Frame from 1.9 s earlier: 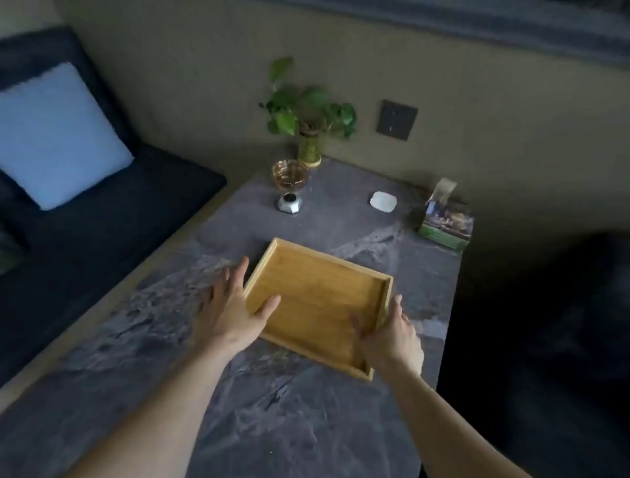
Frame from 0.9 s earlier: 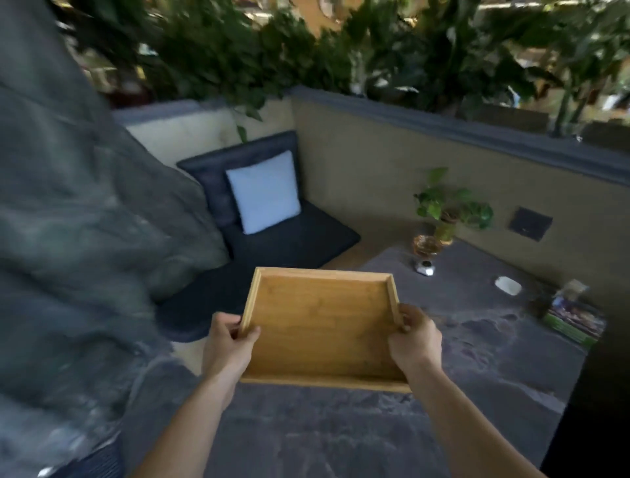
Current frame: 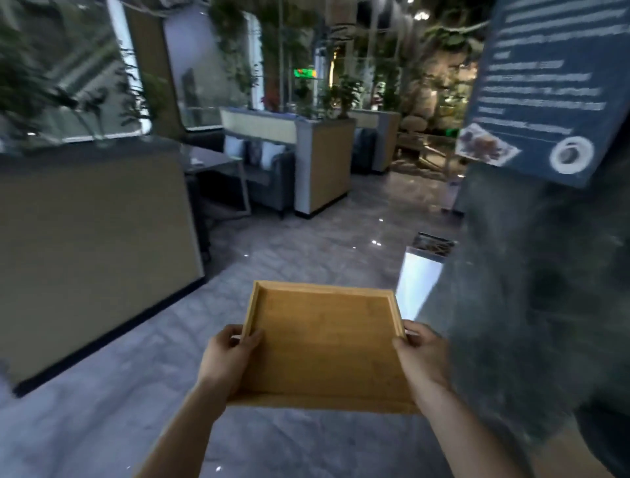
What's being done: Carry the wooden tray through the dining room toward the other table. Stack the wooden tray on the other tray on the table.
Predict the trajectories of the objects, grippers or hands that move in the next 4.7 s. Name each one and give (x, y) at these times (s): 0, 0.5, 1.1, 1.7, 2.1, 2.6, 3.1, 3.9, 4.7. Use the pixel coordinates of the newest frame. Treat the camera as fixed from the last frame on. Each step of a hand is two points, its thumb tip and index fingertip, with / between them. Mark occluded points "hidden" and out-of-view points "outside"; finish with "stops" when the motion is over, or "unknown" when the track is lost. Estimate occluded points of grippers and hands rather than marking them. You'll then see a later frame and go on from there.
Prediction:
wooden tray: (324, 346) (84, 309) outside outside outside outside outside outside outside
left hand: (260, 328)/(256, 330) outside outside outside outside outside outside outside outside
right hand: (394, 346)/(392, 327) (156, 279)/(157, 268) outside outside outside outside outside outside outside

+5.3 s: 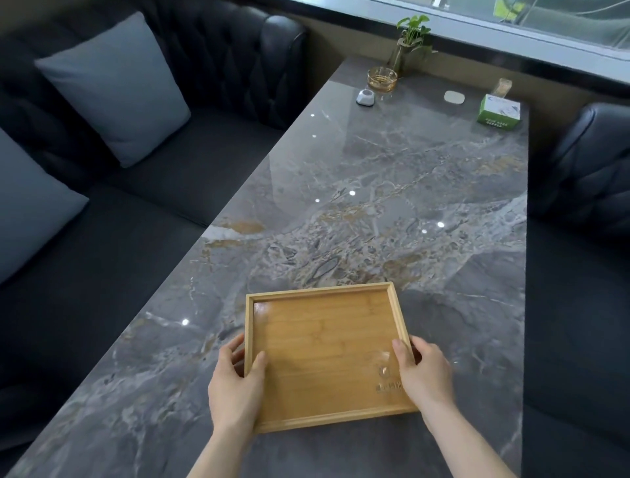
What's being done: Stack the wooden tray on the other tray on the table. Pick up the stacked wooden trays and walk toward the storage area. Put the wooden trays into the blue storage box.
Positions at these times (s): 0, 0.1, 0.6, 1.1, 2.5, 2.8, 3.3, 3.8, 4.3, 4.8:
wooden tray: (329, 354) (328, 353) (326, 341) (229, 365) hidden hidden hidden hidden hidden hidden
wooden tray: (329, 359) (328, 358) (326, 344) (249, 347) hidden hidden hidden hidden hidden hidden
left hand: (264, 357)/(250, 335) (263, 350)/(250, 336) (252, 342)/(242, 319) (93, 399)/(83, 369) unknown
right hand: (397, 340)/(400, 341) (399, 340)/(398, 345) (400, 326)/(398, 326) (338, 331)/(336, 320) unknown

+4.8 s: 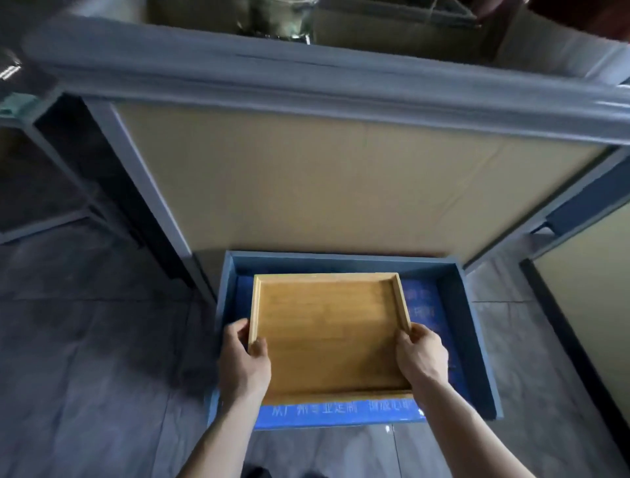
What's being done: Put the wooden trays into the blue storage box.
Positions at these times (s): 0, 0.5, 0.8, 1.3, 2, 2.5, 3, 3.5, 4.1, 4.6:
wooden tray: (330, 336) (329, 331) (330, 332) (328, 332) (346, 330) stops
left hand: (260, 337)/(248, 322) (267, 333)/(254, 320) (274, 332)/(249, 329) (264, 331)/(243, 330) (288, 321)/(268, 321) (285, 320)/(264, 316) (286, 320)/(264, 311) (285, 320)/(267, 311) (291, 323)/(263, 314) (286, 331)/(259, 324)
right hand: (404, 335)/(396, 331) (391, 328)/(389, 331) (388, 327)/(386, 338) (389, 323)/(386, 337) (411, 326)/(404, 342) (408, 320)/(407, 335) (404, 320)/(404, 334) (407, 319)/(405, 334) (405, 321)/(404, 326) (408, 334)/(419, 322)

